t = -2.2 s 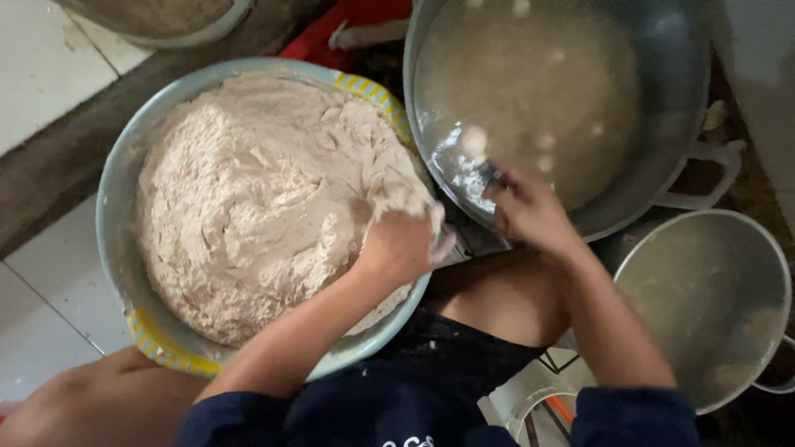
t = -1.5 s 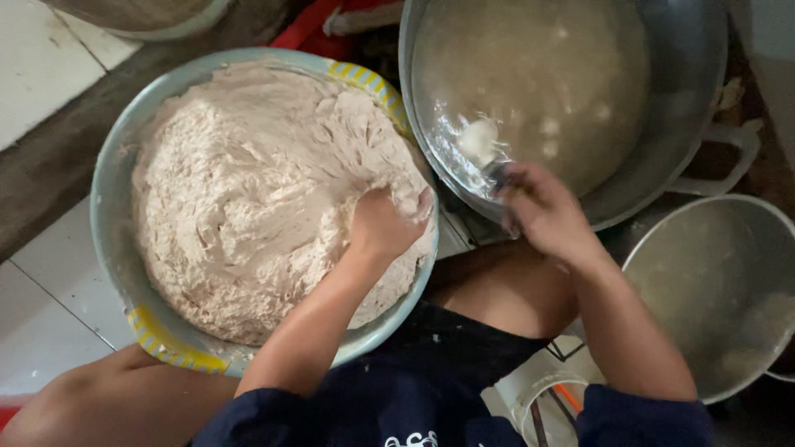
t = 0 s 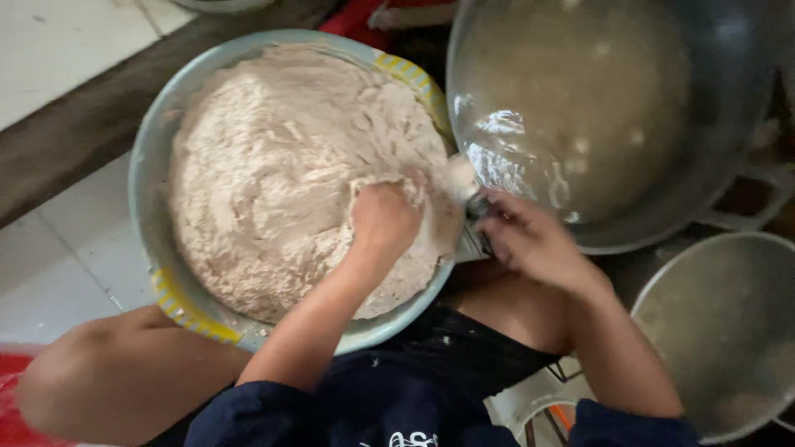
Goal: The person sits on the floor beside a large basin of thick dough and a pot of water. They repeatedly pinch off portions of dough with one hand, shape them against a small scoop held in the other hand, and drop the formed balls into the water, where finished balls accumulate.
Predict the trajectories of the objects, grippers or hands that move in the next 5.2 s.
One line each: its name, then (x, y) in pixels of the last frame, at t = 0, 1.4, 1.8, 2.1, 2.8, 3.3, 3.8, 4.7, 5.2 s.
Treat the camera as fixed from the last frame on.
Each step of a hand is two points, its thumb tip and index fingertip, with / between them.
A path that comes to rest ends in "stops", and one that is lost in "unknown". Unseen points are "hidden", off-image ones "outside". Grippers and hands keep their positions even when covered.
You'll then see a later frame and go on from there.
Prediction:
small white scoop with black handle: (473, 199) (502, 181) (458, 211) (515, 158) (456, 217) (536, 168) (463, 217) (553, 132) (472, 214)
left hand: (419, 188)/(403, 193) (443, 191)/(434, 181) (445, 203)/(434, 189) (451, 201)/(406, 204) (442, 204)/(433, 200) (449, 199)/(430, 190) (441, 213)/(414, 192) (450, 180)/(429, 186) (453, 206)/(443, 187)
right hand: (493, 225)/(483, 197) (519, 211)/(512, 180) (477, 240)/(465, 204) (523, 184)/(527, 149) (474, 246)/(461, 214) (543, 200)/(548, 174) (481, 243)/(470, 214) (550, 163)/(557, 142) (488, 242)/(483, 210)

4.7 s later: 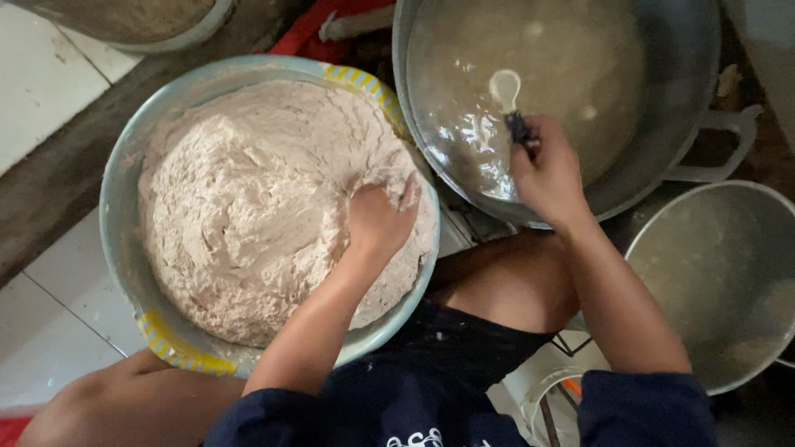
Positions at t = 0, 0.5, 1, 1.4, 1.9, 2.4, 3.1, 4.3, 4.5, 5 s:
small white scoop with black handle: (512, 114) (443, 209) (484, 161) (446, 212) (502, 182) (445, 225) (523, 123) (474, 195) (458, 216) (500, 189)
left hand: (419, 178)/(401, 187) (427, 203)/(414, 186) (429, 200)/(395, 204) (430, 210)/(419, 200) (433, 217)/(386, 233) (432, 226)/(419, 203) (410, 231)/(375, 240) (433, 207)/(424, 203) (437, 213)/(425, 200) (432, 207)/(388, 215)
right hand: (514, 145)/(517, 123) (463, 234)/(453, 203) (498, 180)/(495, 148) (463, 239)/(456, 204) (512, 209)/(511, 174) (461, 254)/(454, 220) (530, 142)/(533, 108) (500, 221)/(489, 202) (479, 245)/(469, 212) (514, 216)/(509, 184)

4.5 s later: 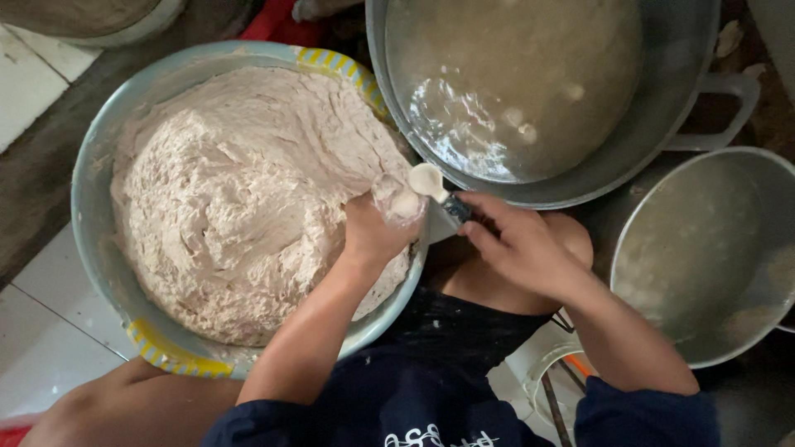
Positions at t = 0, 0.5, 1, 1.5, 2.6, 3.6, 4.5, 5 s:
small white scoop with black handle: (446, 200) (489, 169) (444, 205) (481, 162) (472, 104) (441, 181) (446, 173) (458, 145)
left hand: (425, 198)/(412, 184) (421, 192)/(376, 202) (427, 203)/(411, 191) (429, 201)/(393, 217) (424, 249)/(370, 253) (415, 183)/(399, 169) (417, 177)/(400, 169) (432, 193)/(387, 207)
right hand: (469, 229)/(457, 195) (505, 196)/(499, 163) (464, 233)/(457, 196) (494, 193)/(494, 152) (472, 126)/(468, 101) (466, 206)/(454, 177) (471, 202)/(460, 175) (474, 178)/(469, 142)

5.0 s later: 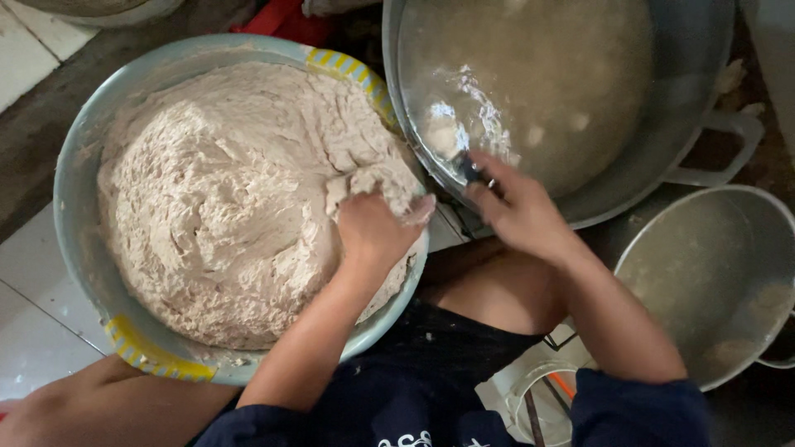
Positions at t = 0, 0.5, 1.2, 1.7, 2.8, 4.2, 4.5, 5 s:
small white scoop with black handle: (462, 159) (436, 209) (495, 89) (506, 79) (507, 104) (438, 210) (426, 226) (505, 158)
left hand: (432, 205)/(385, 214) (417, 207)/(402, 188) (216, 187)/(206, 196) (309, 103)/(285, 124) (406, 200)/(365, 185) (416, 206)/(401, 198) (409, 207)/(397, 201) (424, 201)/(402, 205)
right hand: (475, 194)/(473, 157) (458, 242)/(448, 204) (500, 119)/(501, 83) (512, 113)/(517, 80) (510, 124)/(513, 98) (463, 239)/(453, 206) (450, 254)/(436, 222) (513, 193)/(514, 162)

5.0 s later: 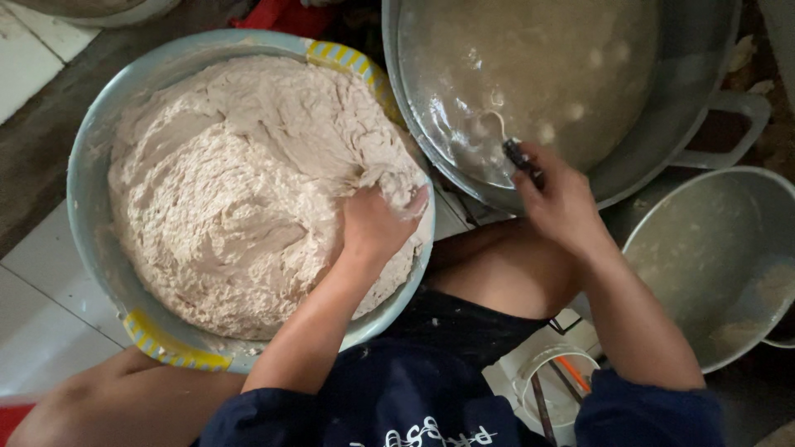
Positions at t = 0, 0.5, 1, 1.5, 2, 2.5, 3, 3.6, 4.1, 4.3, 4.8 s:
small white scoop with black handle: (508, 144) (435, 212) (496, 93) (510, 113) (433, 196) (486, 131) (430, 202) (460, 168) (434, 170) (458, 97) (484, 95)
left hand: (427, 189)/(406, 193) (417, 203)/(395, 190) (408, 191)/(361, 211) (419, 173)/(402, 169) (417, 184)/(405, 173) (423, 175)/(399, 177) (420, 186)/(407, 177) (419, 185)/(402, 170) (411, 189)/(388, 178) (409, 212)/(377, 195) (416, 169)/(394, 168)
right hand: (516, 179)/(517, 148) (451, 240)/(441, 206) (498, 112)/(505, 80) (518, 147)/(513, 125) (457, 222)/(439, 194) (497, 155)/(490, 125) (455, 227)/(435, 194) (478, 195)/(466, 173) (456, 198)/(441, 171) (458, 117)/(454, 85) (485, 126)/(489, 106)

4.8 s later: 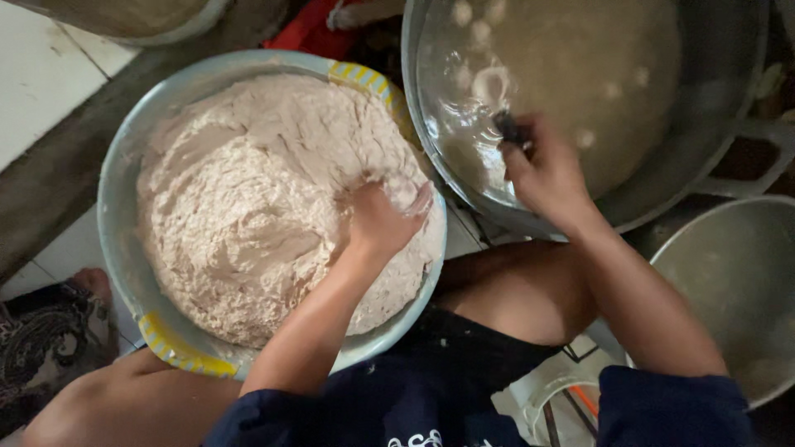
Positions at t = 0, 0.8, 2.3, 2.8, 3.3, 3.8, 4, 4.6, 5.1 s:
small white scoop with black handle: (502, 117) (472, 138) (448, 216) (506, 136) (557, 113) (476, 200) (450, 222) (500, 178) (534, 148)
left hand: (431, 187)/(409, 186) (438, 209)/(397, 216) (433, 213)/(419, 201) (422, 230)/(383, 263) (433, 184)/(385, 195) (432, 204)/(414, 197) (431, 213)/(419, 195) (356, 189)/(325, 202) (420, 231)/(367, 242)
right hand: (502, 147)/(506, 128) (486, 161)/(479, 133) (469, 242)/(458, 208) (507, 163)/(501, 139) (555, 136)/(569, 100) (494, 226)/(491, 200) (464, 252)/(458, 215) (460, 226)/(452, 189) (542, 173)/(545, 149)

